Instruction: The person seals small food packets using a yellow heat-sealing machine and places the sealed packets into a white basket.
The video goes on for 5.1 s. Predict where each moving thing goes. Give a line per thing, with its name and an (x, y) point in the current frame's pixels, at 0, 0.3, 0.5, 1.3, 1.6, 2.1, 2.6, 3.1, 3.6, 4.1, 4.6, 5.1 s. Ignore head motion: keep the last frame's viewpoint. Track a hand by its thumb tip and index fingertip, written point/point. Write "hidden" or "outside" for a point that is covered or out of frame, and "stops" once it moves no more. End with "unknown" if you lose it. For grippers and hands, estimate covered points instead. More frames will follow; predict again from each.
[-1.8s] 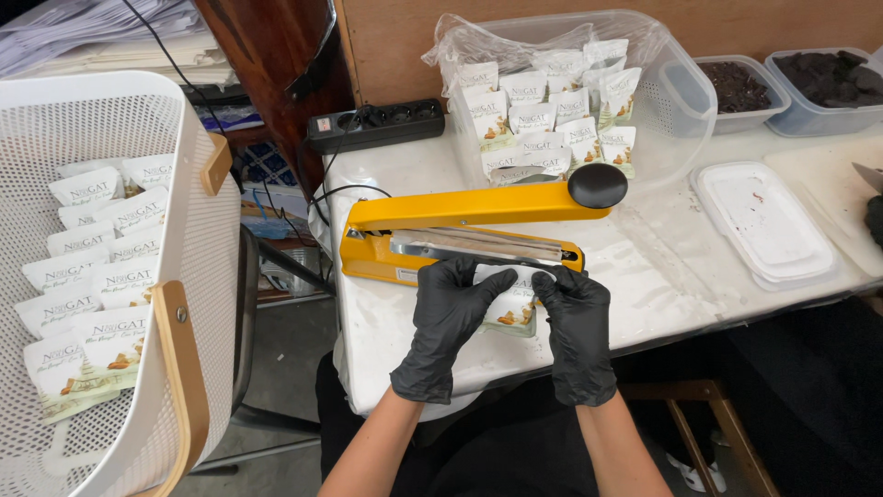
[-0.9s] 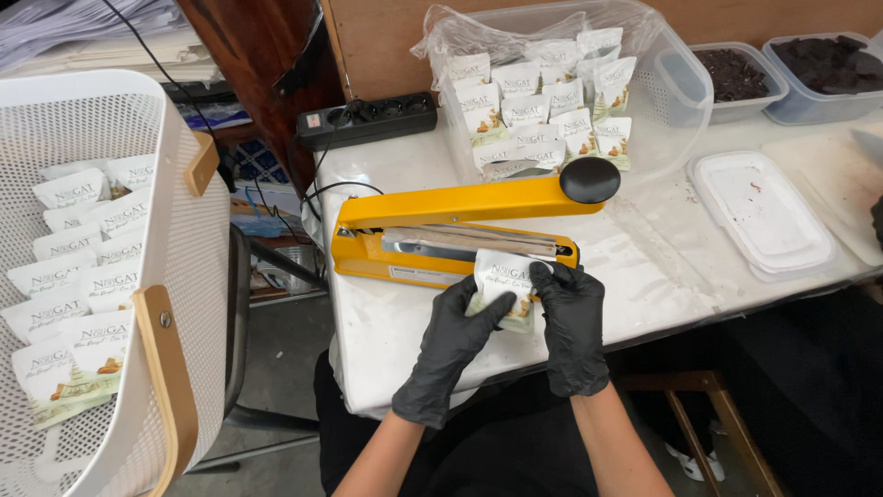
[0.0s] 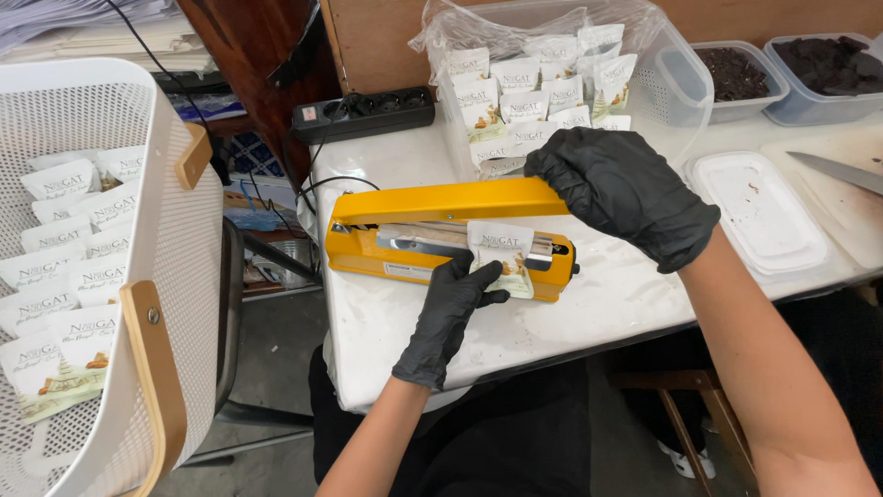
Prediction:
yellow heat sealer lever with black knob: (466, 199) (462, 205) (461, 214) (456, 221) stops
left hand: (513, 260)/(490, 251) (508, 259)/(485, 255) (504, 258)/(479, 256) (505, 259)/(475, 258) (505, 261)/(475, 260) (503, 260)/(473, 260) (502, 262)/(474, 260) (502, 262)/(474, 260) (490, 254)/(485, 268) (476, 246)/(486, 268) stops
right hand: (539, 170)/(543, 146) (541, 191)/(543, 172) (545, 212)/(547, 187) (550, 230)/(548, 195) (549, 235)/(545, 197) (548, 240)/(541, 202) (542, 229)/(538, 210) (540, 214)/(529, 203) (542, 209)/(528, 198) stops

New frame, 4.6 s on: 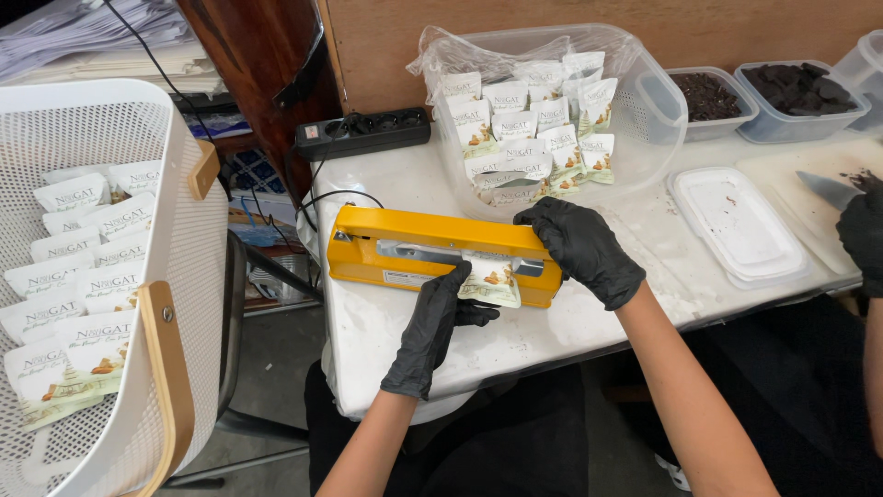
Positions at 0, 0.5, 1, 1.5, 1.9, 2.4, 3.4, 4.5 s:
yellow heat sealer lever with black knob: (448, 232) (448, 231) (449, 229) (449, 230) (450, 230) (451, 229) (469, 211) (469, 211)
white nougat packet: (490, 279) (490, 279) (491, 278) (491, 278) (492, 278) (492, 279) (495, 272) (440, 321)
left hand: (472, 255)/(478, 279) (471, 256)/(477, 277) (472, 255)/(476, 275) (472, 257)/(479, 277) (473, 258)/(477, 277) (481, 264)/(480, 277) (498, 278)/(482, 277) (418, 293)/(411, 293)
right hand: (532, 220)/(521, 211) (531, 218)/(521, 211) (533, 219)/(521, 214) (534, 217)/(521, 214) (536, 217)/(521, 216) (535, 216)/(522, 215) (515, 235)/(519, 221) (474, 274)/(472, 276)

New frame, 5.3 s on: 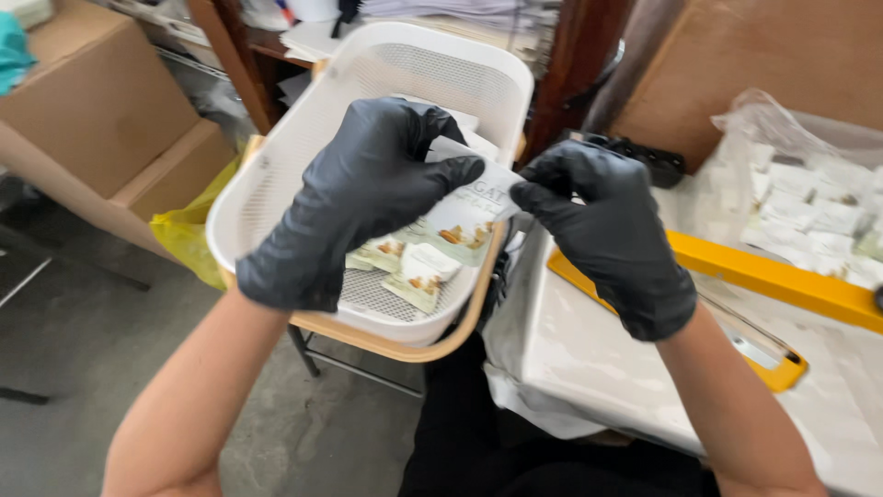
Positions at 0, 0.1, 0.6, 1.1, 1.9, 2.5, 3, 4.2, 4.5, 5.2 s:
white nougat packet: (466, 204) (425, 199) (423, 260) (430, 268) (447, 244) (452, 241) (453, 240) hidden hidden hidden
white nougat packet: hidden hidden hidden hidden hidden hidden hidden hidden (782, 272) (860, 360)
left hand: (478, 163)/(458, 178) (430, 170)/(424, 160) (394, 270)/(413, 251) (427, 272)/(435, 256) (406, 325)/(477, 256) (428, 310)/(487, 232) (429, 307)/(472, 226) (853, 273)/(841, 259) (734, 275)/(743, 248) (861, 326)/(835, 337)
right hand: (512, 183)/(527, 186) (468, 189)/(477, 183) (445, 263)/(454, 258) (461, 291)/(428, 288) (481, 247)/(487, 229) (470, 232)/(480, 215) (461, 222)/(472, 207) outside (818, 263)/(803, 253) (871, 366)/outside

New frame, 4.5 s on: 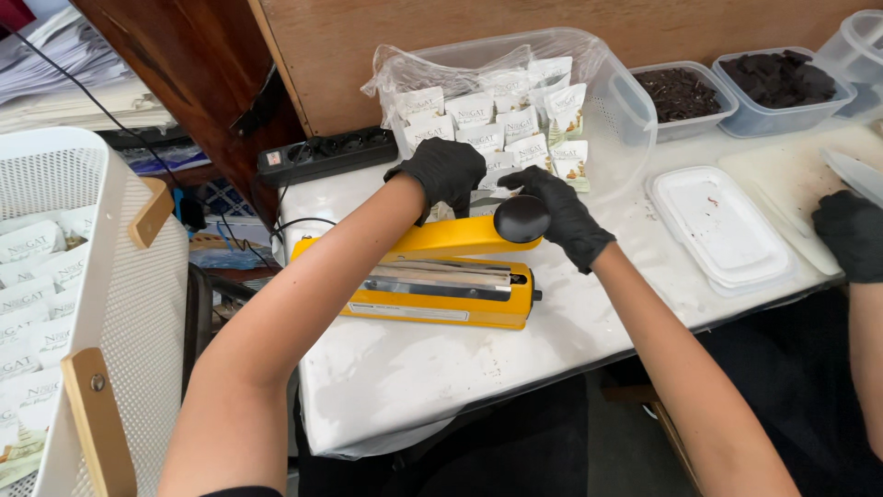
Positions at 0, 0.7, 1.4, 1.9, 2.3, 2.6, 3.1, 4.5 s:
white nougat packet: (476, 203) (550, 251) (486, 297) (494, 295) (488, 290) (487, 293) (478, 297) (479, 313)
left hand: (471, 211)/(465, 185) (479, 258)/(464, 281) (458, 289)/(448, 280) (459, 294)/(452, 282) (448, 284)/(444, 279) (466, 282)/(458, 265) (457, 279)/(448, 285) (461, 279)/(449, 295)
right hand: (507, 176)/(498, 170) (578, 242)/(587, 230) (514, 275)/(524, 266) (521, 275)/(530, 266) (515, 272)/(525, 264) (513, 275)/(523, 267) (490, 292)/(505, 284) (494, 287)/(503, 292)

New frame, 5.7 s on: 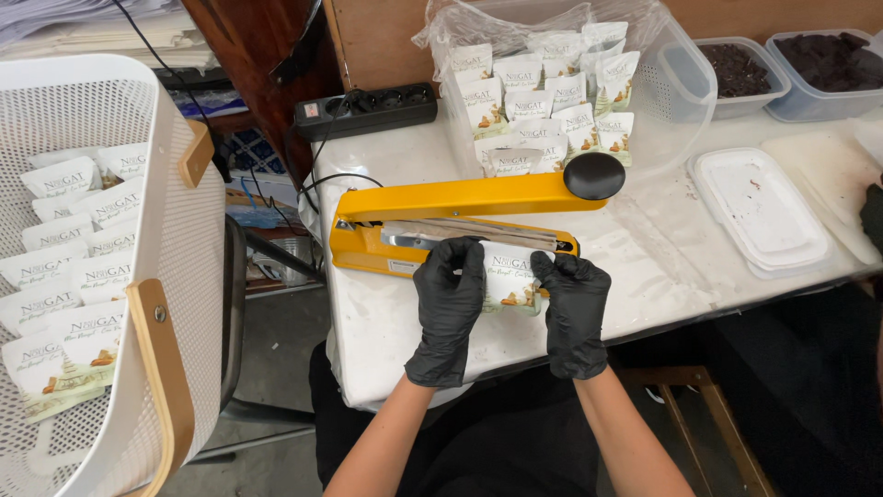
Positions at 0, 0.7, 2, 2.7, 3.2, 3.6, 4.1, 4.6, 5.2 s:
yellow heat sealer lever with black knob: (472, 197) (472, 197) (472, 197) (472, 197) (465, 200) (458, 212) (457, 217) (455, 221) (450, 224)
white nougat packet: (510, 279) (509, 270) (500, 270) (499, 261) (497, 262) (496, 266) stops
left hand: (474, 244)/(473, 245) (528, 269)/(509, 254) (510, 278)/(492, 254) (501, 277)/(490, 263) (520, 261)/(495, 271) (507, 265)/(488, 270) (493, 261)/(487, 269) (501, 260)/(490, 271) (508, 265)/(486, 268)
right hand: (525, 256)/(541, 261) (525, 251)/(536, 265) (521, 257)/(524, 254) (696, 105)/(683, 123) (553, 159)/(540, 157) (547, 194)/(555, 182) (547, 206)/(552, 189) (547, 219)/(553, 205) (548, 210)/(545, 211)

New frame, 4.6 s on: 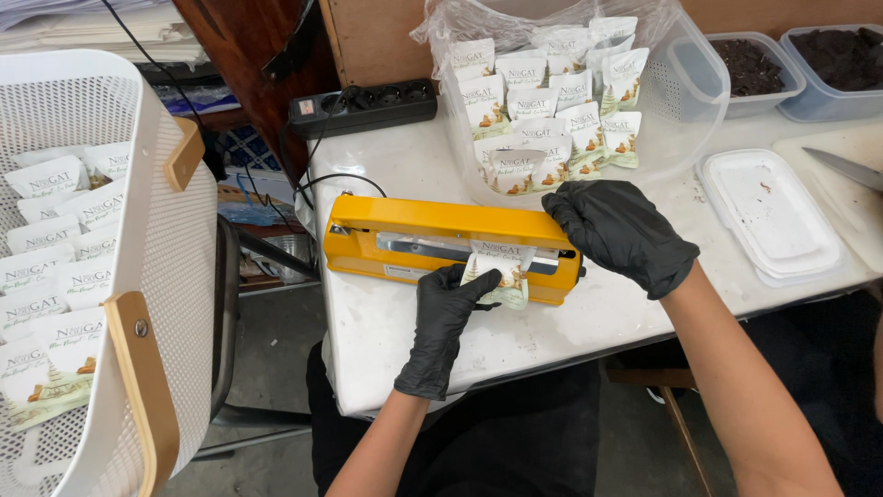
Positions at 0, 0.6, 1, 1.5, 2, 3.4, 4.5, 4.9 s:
right hand: (553, 221)/(560, 206) (554, 211)/(552, 212) (551, 205)/(536, 208) stops

